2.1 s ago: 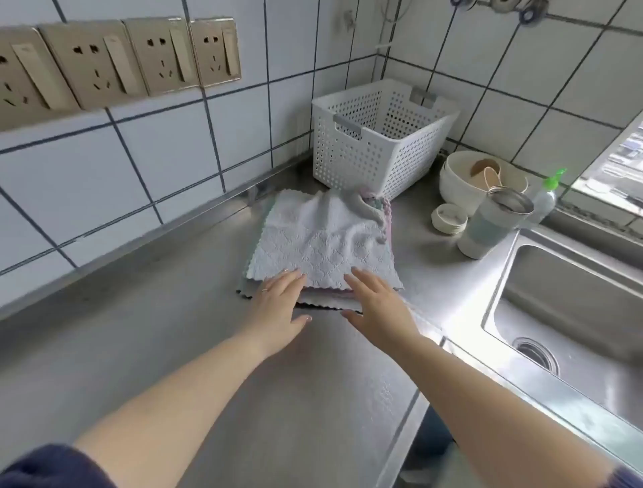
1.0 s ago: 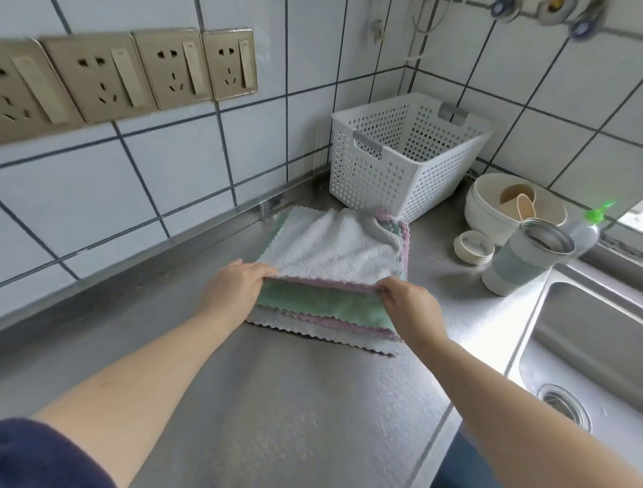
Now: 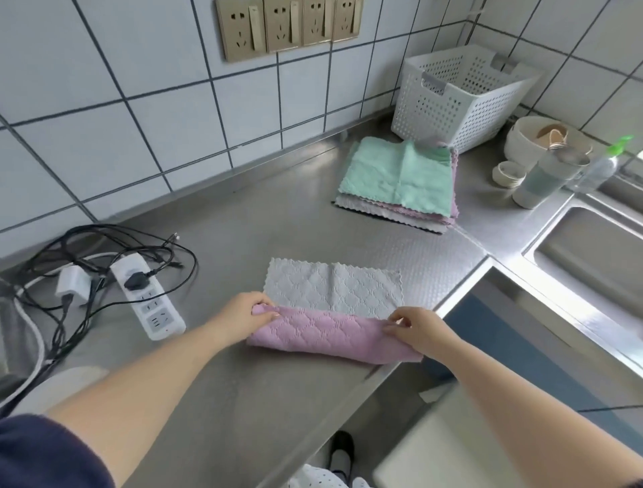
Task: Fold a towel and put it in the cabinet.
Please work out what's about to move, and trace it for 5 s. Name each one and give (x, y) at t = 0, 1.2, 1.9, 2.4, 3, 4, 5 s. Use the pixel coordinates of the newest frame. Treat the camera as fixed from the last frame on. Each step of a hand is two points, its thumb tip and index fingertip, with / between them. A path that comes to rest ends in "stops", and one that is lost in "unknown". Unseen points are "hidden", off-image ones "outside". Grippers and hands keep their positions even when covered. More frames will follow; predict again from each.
purple and gray towel: (334, 314) (333, 290) (333, 289) (335, 292) (333, 290) (340, 318) (341, 273)
left hand: (277, 313)/(273, 311) (274, 264)/(268, 254) (321, 292)/(319, 284) (313, 295)/(301, 277) (337, 328)/(338, 324) (307, 331)/(308, 343) (308, 274)/(310, 273)
right hand: (384, 325)/(386, 324) (394, 266)/(392, 258) (332, 295)/(327, 286) (343, 298)/(354, 277) (339, 267)/(331, 268) (379, 357)/(370, 349) (373, 270)/(374, 271)

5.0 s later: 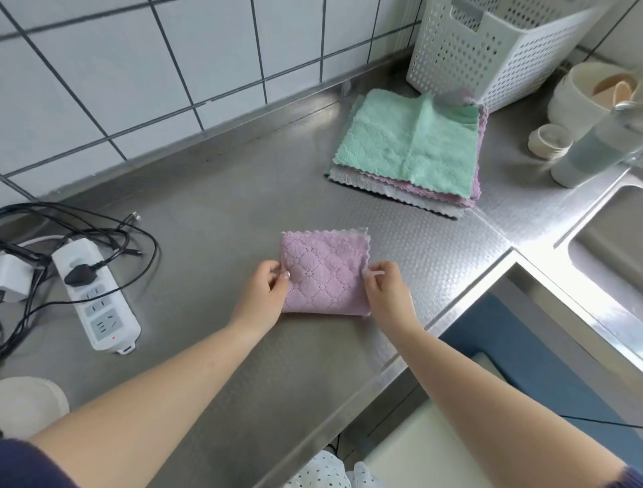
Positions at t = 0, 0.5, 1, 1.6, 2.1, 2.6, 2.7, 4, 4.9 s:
purple and gray towel: (325, 273) (326, 272) (324, 274) (323, 275) (319, 274) (324, 274) (332, 275) outside hidden
left hand: (286, 271)/(289, 269) (298, 274)/(297, 249) (305, 273)/(307, 255) (312, 277)/(300, 245) (295, 275)/(296, 255) (303, 272)/(317, 248) (312, 272)/(323, 245) unknown
right hand: (366, 268)/(368, 269) (357, 277)/(357, 249) (342, 270)/(341, 248) (321, 279)/(342, 248) (324, 278)/(348, 244) (329, 282)/(347, 250) (340, 281)/(359, 245) unknown

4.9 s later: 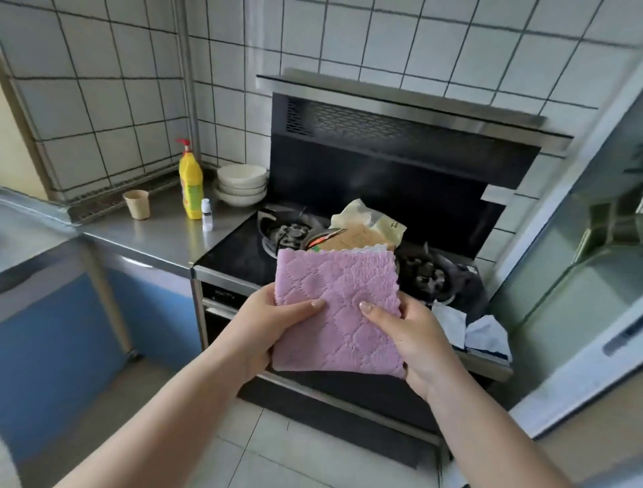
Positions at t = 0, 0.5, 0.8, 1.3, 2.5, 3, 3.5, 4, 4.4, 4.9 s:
purple and gray towel: (338, 312) (394, 168) (416, 113) (469, 36) outside outside outside outside outside outside
left hand: (329, 299)/(317, 287) (390, 155)/(382, 156) (412, 104)/(406, 104) outside outside outside outside outside outside outside
right hand: (357, 302)/(360, 288) (412, 161)/(408, 162) (434, 107)/(429, 106) (487, 30)/(486, 25) outside outside outside outside outside outside

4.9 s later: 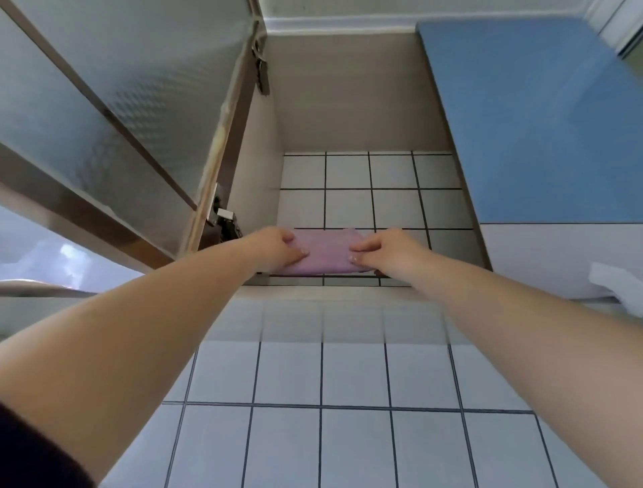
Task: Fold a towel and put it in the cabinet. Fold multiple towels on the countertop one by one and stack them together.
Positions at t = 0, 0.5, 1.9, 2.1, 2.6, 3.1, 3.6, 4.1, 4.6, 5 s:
purple and gray towel: (323, 252) (312, 278) hidden hidden hidden hidden hidden hidden hidden hidden
left hand: (308, 250)/(293, 237) (304, 264)/(287, 264) (301, 253)/(304, 237) (306, 316)/(306, 289) outside unknown
right hand: (346, 258)/(347, 250) (335, 276)/(346, 282) (345, 257)/(336, 236) (350, 312)/(344, 275) outside unknown

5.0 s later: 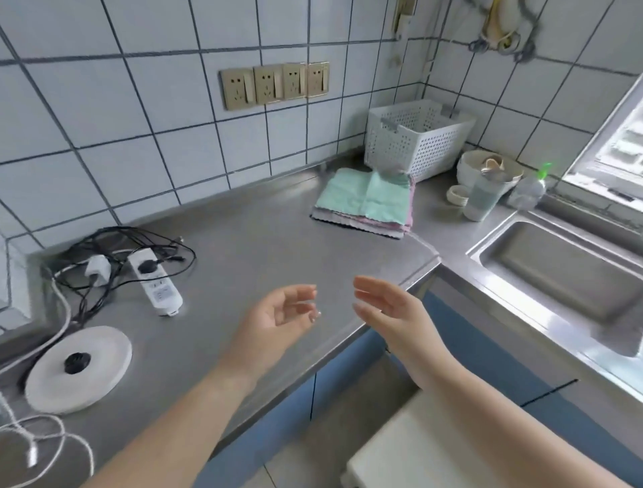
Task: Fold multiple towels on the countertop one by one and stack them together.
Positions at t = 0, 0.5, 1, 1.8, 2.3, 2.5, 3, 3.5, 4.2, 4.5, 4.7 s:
green and pink towel: (366, 195) (366, 195) (366, 195) (360, 198) (363, 199) (364, 196) (346, 166) (287, 168) (301, 256) (296, 257) (304, 258)
left hand: (314, 314)/(316, 291) (318, 239)/(319, 223) (345, 207)/(344, 196) (359, 216)/(358, 210) (337, 209)/(345, 203) (333, 200)/(340, 199) (314, 141)/(312, 142) (255, 138)/(254, 137) (291, 273)/(292, 270) (289, 278)/(288, 270) (299, 287)/(300, 281)
right hand: (350, 305)/(351, 277) (347, 232)/(348, 211) (370, 205)/(371, 190) (363, 218)/(366, 216) (373, 216)/(371, 213) (387, 206)/(383, 209) (383, 131)/(384, 136) (336, 120)/(336, 129) (341, 232)/(346, 236) (339, 232)/(341, 236) (353, 235)/(351, 239)

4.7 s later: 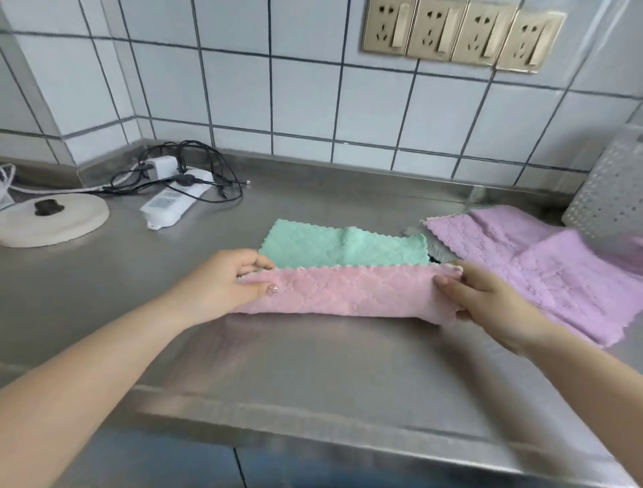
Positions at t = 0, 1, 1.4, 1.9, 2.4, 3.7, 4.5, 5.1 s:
green and pink towel: (344, 274) (371, 331) (370, 333) (367, 334) (377, 338) (367, 396) (377, 333) (362, 305)
left hand: (274, 291)/(276, 280) (288, 277)/(286, 248) (292, 274)/(286, 240) (356, 321)/(350, 284) (352, 344)/(356, 317) (285, 429)/(332, 387) (328, 320)/(310, 340) (332, 302)/(324, 268)
right hand: (436, 278)/(426, 281) (466, 309)/(479, 324) (469, 303)/(468, 304) (359, 340)/(368, 297) (416, 322)/(413, 298) (456, 451)/(402, 402) (436, 311)/(460, 346) (399, 269)/(401, 282)

